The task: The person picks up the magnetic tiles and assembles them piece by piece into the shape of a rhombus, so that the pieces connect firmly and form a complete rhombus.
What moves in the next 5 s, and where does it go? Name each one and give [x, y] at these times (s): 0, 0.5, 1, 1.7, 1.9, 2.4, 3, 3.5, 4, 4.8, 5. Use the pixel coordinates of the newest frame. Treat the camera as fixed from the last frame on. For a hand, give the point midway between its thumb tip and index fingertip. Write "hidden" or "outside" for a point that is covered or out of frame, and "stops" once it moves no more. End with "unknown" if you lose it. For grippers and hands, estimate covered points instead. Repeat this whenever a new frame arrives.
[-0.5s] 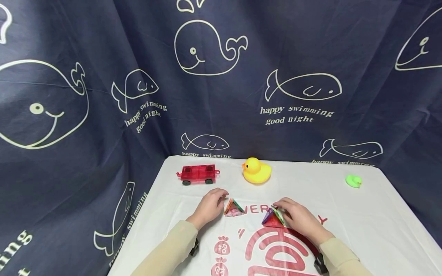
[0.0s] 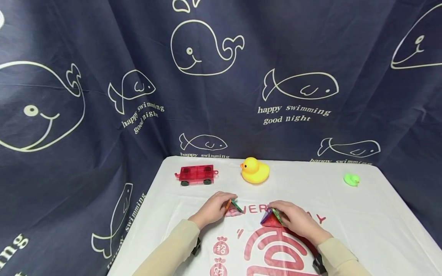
orange, green and pink magnetic tile pyramid: [233, 208] [233, 209] [233, 211] [233, 212] [233, 212] [233, 212] [238, 214] [242, 214] [245, 215] stops
purple, red and green magnetic tile pyramid: [272, 218] [271, 219] [271, 220] [272, 220] [272, 220] [271, 220] [270, 218] [268, 217] [263, 217] stops
left hand: [235, 202] [235, 205] [235, 208] [235, 211] [235, 210] [238, 210] [243, 212] [247, 212] [251, 212] stops
right hand: [278, 212] [280, 214] [282, 220] [284, 224] [279, 219] [279, 219] [277, 218] [275, 217] [270, 216] [267, 216] [266, 215]

